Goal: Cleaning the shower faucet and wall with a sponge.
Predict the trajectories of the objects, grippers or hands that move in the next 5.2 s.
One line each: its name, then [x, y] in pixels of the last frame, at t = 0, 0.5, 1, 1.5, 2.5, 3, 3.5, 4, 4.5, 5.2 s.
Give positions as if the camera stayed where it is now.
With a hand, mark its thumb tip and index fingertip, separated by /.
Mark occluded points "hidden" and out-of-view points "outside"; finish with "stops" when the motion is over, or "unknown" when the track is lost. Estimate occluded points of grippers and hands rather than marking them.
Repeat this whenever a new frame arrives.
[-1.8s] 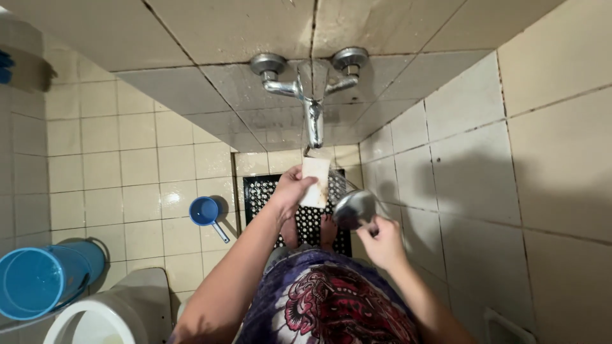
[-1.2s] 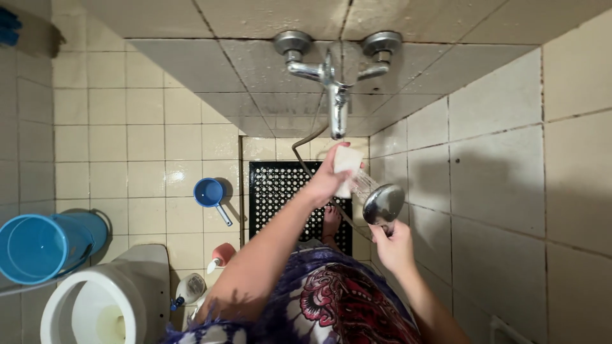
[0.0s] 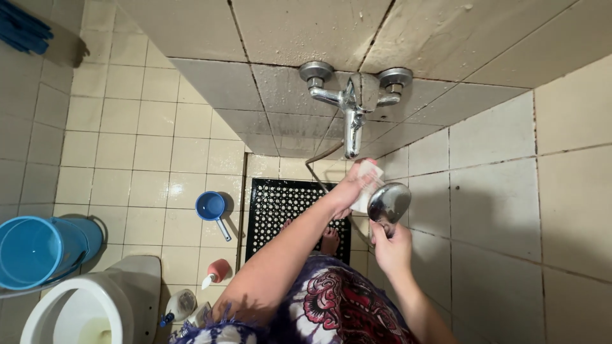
white sponge: [367, 184] [369, 179] [367, 185] [358, 174] [349, 183] [350, 194] [323, 172] [325, 97] [312, 88] [318, 90]
chrome handheld shower head with hose: [389, 204] [386, 206] [390, 202] [385, 211] [384, 208] [381, 207] [370, 206] [385, 194] [383, 196] [386, 155]
left hand: [375, 175]/[377, 163] [371, 160]/[378, 172] [370, 192]/[362, 150] [336, 192]/[377, 163] [348, 186]/[351, 163] [363, 179]/[360, 188] [333, 161]/[333, 184] [310, 107]/[311, 81] [306, 101]/[303, 91] [305, 114]/[303, 86]
right hand: [373, 221]/[376, 234] [371, 225]/[372, 234] [377, 224]/[379, 235] [381, 228]/[388, 235] [379, 230]/[381, 235] [370, 230]/[372, 239] [362, 228]/[366, 235] [372, 216]/[374, 224] [371, 219]/[373, 228] [372, 180]/[373, 189]

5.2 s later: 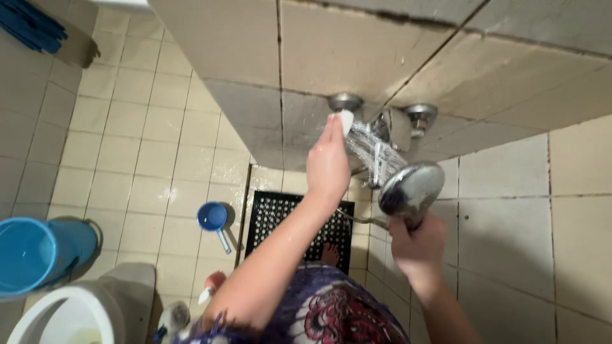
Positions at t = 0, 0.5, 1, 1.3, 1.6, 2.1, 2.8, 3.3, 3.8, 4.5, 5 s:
white sponge: [345, 121] [354, 124] [346, 118] [378, 116] [340, 114] [327, 117] [347, 150] [329, 169] [329, 185] [322, 179] [319, 175]
chrome handheld shower head with hose: [411, 190] [423, 191] [422, 192] [424, 193] [414, 196] [458, 160] [456, 173] [387, 198] [358, 201] [362, 200] [353, 201]
left hand: [331, 143]/[331, 116] [347, 138]/[359, 110] [329, 136]/[339, 114] [356, 123]/[370, 98] [328, 129]/[340, 104] [320, 136]/[324, 114] [352, 140]/[354, 136] [327, 166]/[335, 150] [321, 156]/[334, 164] [322, 174]/[327, 172] [310, 183]/[322, 163]
right hand: [396, 214]/[396, 222] [398, 210]/[393, 224] [393, 209]/[390, 225] [394, 211]/[389, 224] [393, 221]/[388, 223] [427, 185]/[423, 199] [433, 188]/[429, 204] [391, 217]/[396, 224] [362, 220]/[368, 226] [363, 221]/[372, 228] [358, 224]/[367, 233]

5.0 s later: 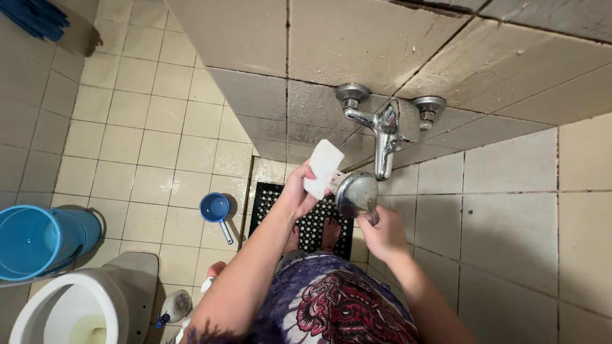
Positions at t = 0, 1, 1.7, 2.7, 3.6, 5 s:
white sponge: [323, 168] [330, 175] [316, 203] [333, 214] [409, 173] hidden
chrome handheld shower head with hose: [357, 195] [356, 191] [327, 155] [321, 173] outside hidden
chrome faucet lever: [401, 119] [401, 119] [401, 119] [408, 135] hidden hidden
left hand: [314, 175]/[327, 156] [326, 154]/[336, 167] [329, 217]/[330, 204] [352, 215]/[352, 209] [438, 186]/[421, 175] unknown
right hand: [360, 217]/[370, 226] [362, 211]/[370, 221] [316, 184]/[316, 184] [399, 185]/[407, 149] [600, 24]/[562, 38] unknown

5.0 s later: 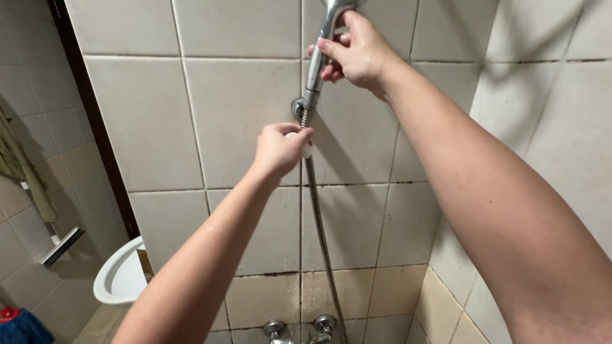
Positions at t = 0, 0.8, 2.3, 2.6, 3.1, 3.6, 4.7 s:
white sponge: [300, 144] [296, 195] [341, 300] [346, 302] [349, 305] [359, 317] [353, 322]
chrome handheld shower head with hose: [335, 11] [321, 102] hidden hidden hidden hidden hidden
left hand: [311, 131]/[308, 141] [310, 190]/[308, 187] [341, 336]/[335, 310] [336, 333]/[329, 305] [337, 333]/[331, 307] [340, 342]/[334, 310] [339, 331]/[335, 313]
right hand: [320, 40]/[324, 26] [342, 86]/[340, 98] [347, 311]/[337, 291] [352, 311]/[341, 293] [350, 318]/[343, 290] [358, 328]/[359, 298] [352, 330]/[349, 309]

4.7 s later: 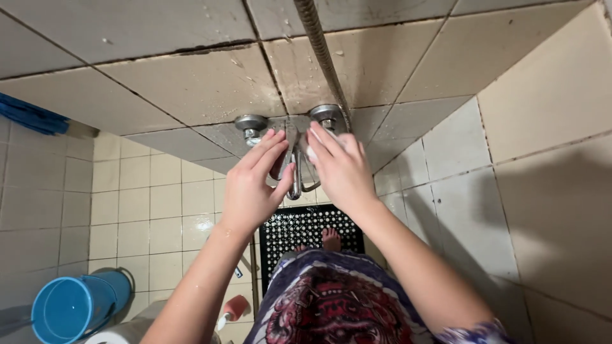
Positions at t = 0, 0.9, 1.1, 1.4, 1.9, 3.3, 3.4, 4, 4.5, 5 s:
white sponge: [315, 151] [333, 155] [337, 154] [340, 144] [330, 124] [339, 142] [339, 137] [332, 151] [338, 156] [339, 112]
left hand: [290, 167]/[284, 144] [288, 164]/[284, 143] [286, 164]/[281, 145] [285, 165]/[279, 145] [282, 166]/[276, 146] [310, 140]/[305, 129] [313, 131]/[309, 124] [314, 129]/[314, 124] [309, 121]/[311, 117] [314, 133]/[311, 133]
right hand: [313, 160]/[311, 134] [345, 137]/[325, 134] [351, 139]/[331, 136] [344, 143]/[338, 136] [326, 136]/[330, 121] [345, 126]/[335, 128] [342, 123]/[333, 136] [350, 126]/[329, 124] [348, 135]/[333, 130] [341, 128]/[345, 114]

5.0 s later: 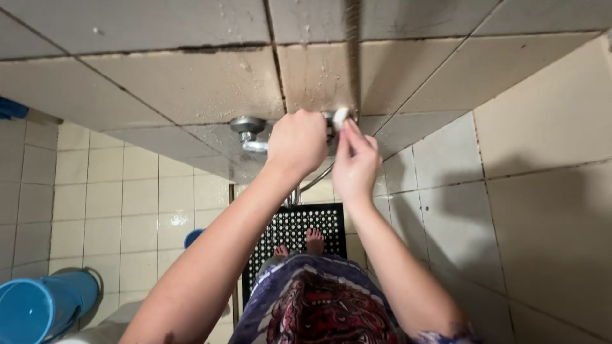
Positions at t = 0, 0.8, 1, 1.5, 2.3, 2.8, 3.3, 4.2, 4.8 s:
white sponge: [340, 118] [346, 132] [339, 119] [329, 122] [346, 129] [348, 134] [344, 138] [350, 143] [350, 138]
left hand: [315, 139]/[312, 139] [311, 140]/[310, 140] [312, 140]/[311, 138] [313, 142]/[311, 140] [311, 143]/[310, 142] [330, 143]/[334, 118] [314, 150]/[313, 146] [342, 148]/[341, 131] [334, 143]/[327, 140]
right hand: [342, 135]/[345, 121] [347, 137]/[345, 118] [347, 130]/[345, 113] [342, 133]/[341, 120] [348, 138]/[352, 125] [349, 145]/[354, 133] [342, 142]/[346, 134] [351, 150]/[353, 139] [348, 146]/[353, 134]

